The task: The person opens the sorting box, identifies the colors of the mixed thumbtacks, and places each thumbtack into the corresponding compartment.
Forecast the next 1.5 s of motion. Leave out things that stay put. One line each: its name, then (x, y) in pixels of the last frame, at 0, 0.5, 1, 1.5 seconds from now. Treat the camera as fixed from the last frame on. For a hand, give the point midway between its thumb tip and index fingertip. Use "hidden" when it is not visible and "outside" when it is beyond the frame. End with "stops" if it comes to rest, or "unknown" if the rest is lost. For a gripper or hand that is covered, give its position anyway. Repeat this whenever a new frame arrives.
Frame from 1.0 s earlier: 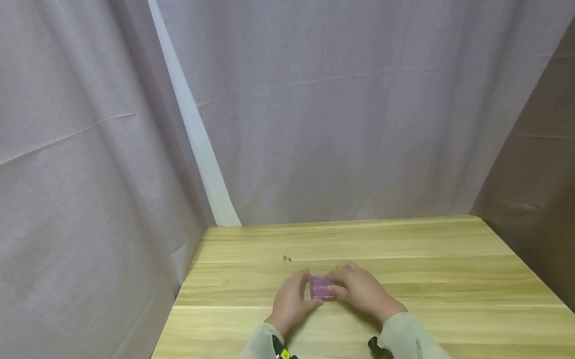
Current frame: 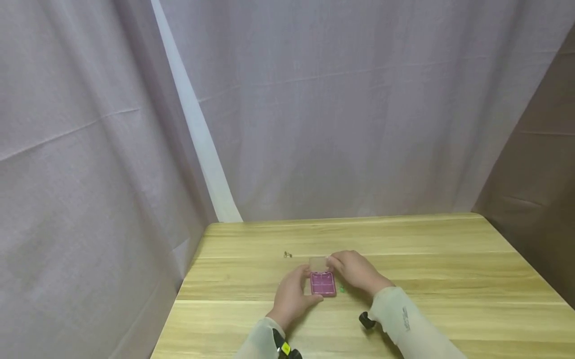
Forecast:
left hand: (325, 279) (325, 279) (320, 279) (295, 281)
right hand: (337, 262) (339, 259) (354, 276) (350, 287)

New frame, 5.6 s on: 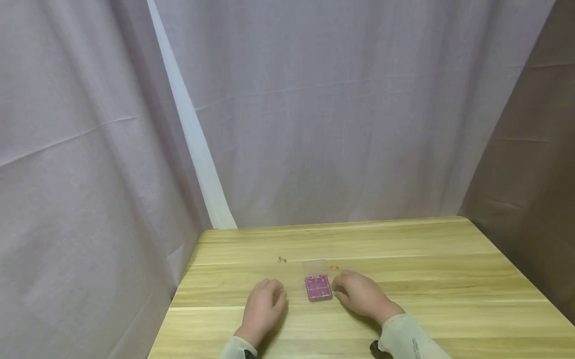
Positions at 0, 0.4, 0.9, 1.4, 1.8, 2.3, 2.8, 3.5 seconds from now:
green thumbtack: (335, 291) (336, 291) (335, 289) (329, 288) (323, 288) stops

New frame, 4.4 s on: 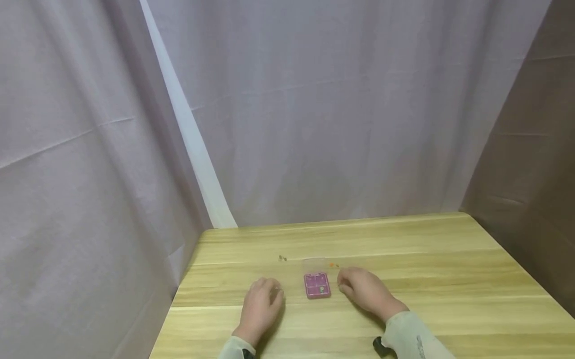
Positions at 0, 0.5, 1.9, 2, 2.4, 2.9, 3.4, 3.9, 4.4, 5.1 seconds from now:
green thumbtack: (340, 286) (340, 277) (323, 288) (323, 288) (323, 290) (323, 290) (323, 290) (323, 290) (323, 290) hidden
right hand: (348, 285) (348, 278) (333, 288) (333, 287) (333, 284) (340, 281) (341, 287) (344, 288) (345, 289) (334, 281)

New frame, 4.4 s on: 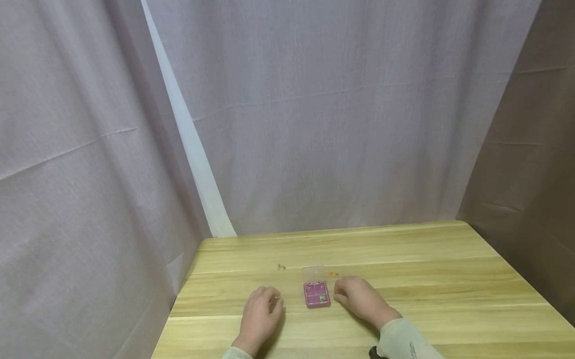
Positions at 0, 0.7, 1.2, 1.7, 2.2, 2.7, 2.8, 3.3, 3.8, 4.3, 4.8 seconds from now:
green thumbtack: (335, 293) (323, 287) (321, 293) (320, 294) (323, 298) (323, 298) (323, 298) (323, 298) hidden hidden hidden
right hand: (344, 296) (333, 289) (330, 294) (329, 295) (331, 291) (347, 291) stops

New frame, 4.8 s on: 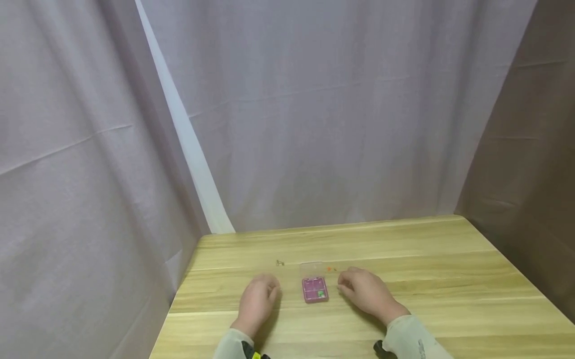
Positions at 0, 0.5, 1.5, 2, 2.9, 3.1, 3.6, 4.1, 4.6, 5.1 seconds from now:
white thumbtack: (278, 285) (296, 288) (309, 292) stops
pale metallic thumbtack: hidden hidden hidden hidden (278, 286) (277, 286) (275, 285) (283, 278) (302, 279) (307, 283)
left hand: (289, 286) (307, 290) (320, 292) (298, 285) (289, 285) (288, 288) (284, 288) (293, 284) (313, 282) (318, 282)

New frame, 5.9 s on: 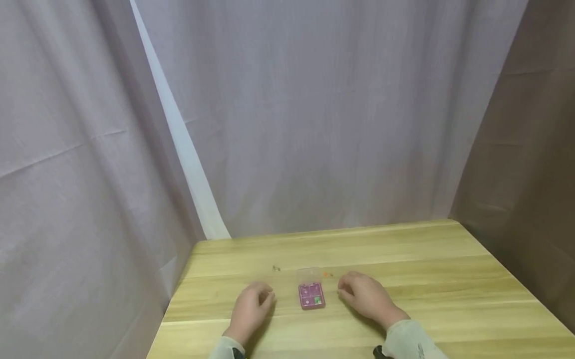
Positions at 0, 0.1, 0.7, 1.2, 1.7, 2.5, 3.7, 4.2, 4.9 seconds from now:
brass thumbtack: (331, 274) (331, 274) (331, 274) (331, 274) (329, 274) (327, 273) (316, 285) (317, 286) (316, 291)
right hand: (347, 290) (347, 289) (347, 286) (343, 276) (338, 274) (336, 274) (324, 284) (327, 283) (344, 270)

